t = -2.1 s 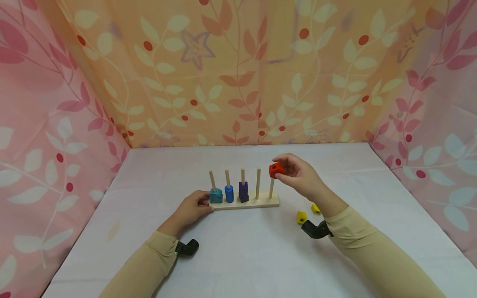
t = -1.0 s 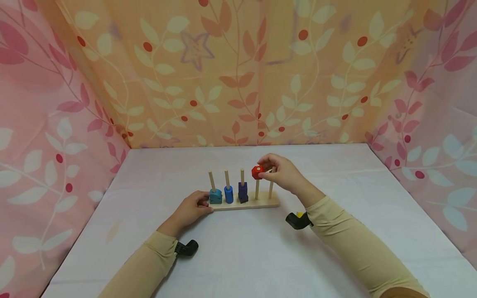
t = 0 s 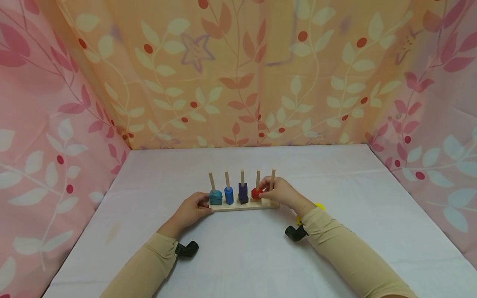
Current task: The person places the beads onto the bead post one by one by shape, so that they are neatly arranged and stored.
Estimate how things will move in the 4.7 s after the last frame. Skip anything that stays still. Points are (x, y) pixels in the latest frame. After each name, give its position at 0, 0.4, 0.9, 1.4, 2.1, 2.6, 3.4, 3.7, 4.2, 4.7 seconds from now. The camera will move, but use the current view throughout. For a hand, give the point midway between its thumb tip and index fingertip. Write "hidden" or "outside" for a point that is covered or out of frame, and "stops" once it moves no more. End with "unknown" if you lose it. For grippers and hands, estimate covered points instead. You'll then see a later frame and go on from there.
yellow bead: (299, 220) (299, 220) (299, 220) (299, 220) (299, 216) (294, 191) (272, 163) (264, 165) (261, 166) (258, 168)
right hand: (258, 194) (259, 197) (276, 197) (295, 214) (296, 220) (291, 194) (271, 164) (263, 166) (259, 168) (258, 167)

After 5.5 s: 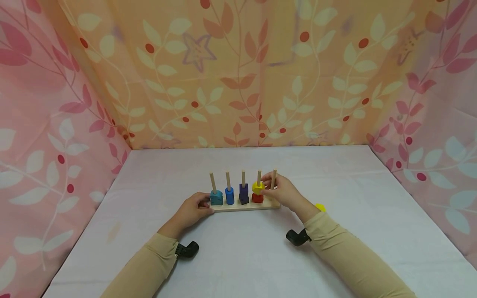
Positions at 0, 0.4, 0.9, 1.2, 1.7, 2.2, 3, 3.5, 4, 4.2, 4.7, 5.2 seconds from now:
yellow bead: (320, 208) (320, 208) (320, 208) (320, 208) (320, 208) (318, 209) (316, 215) (311, 212) (297, 180) (292, 174) (283, 161) (265, 162)
right hand: (260, 187) (260, 191) (275, 186) (295, 187) (314, 200) (318, 209) (317, 215) (309, 214) (294, 182) (289, 175) (282, 163) (265, 164)

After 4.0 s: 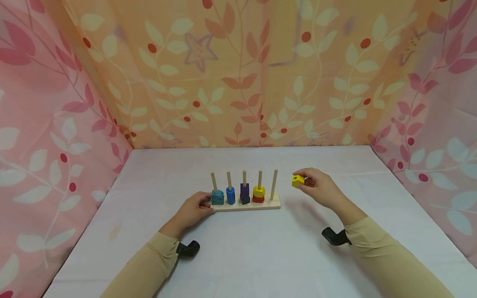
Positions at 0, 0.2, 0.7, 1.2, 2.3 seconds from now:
yellow bead: (298, 180) (293, 174) (284, 161) (266, 162) (260, 178)
right hand: (295, 182) (289, 175) (283, 163) (266, 164) (261, 177)

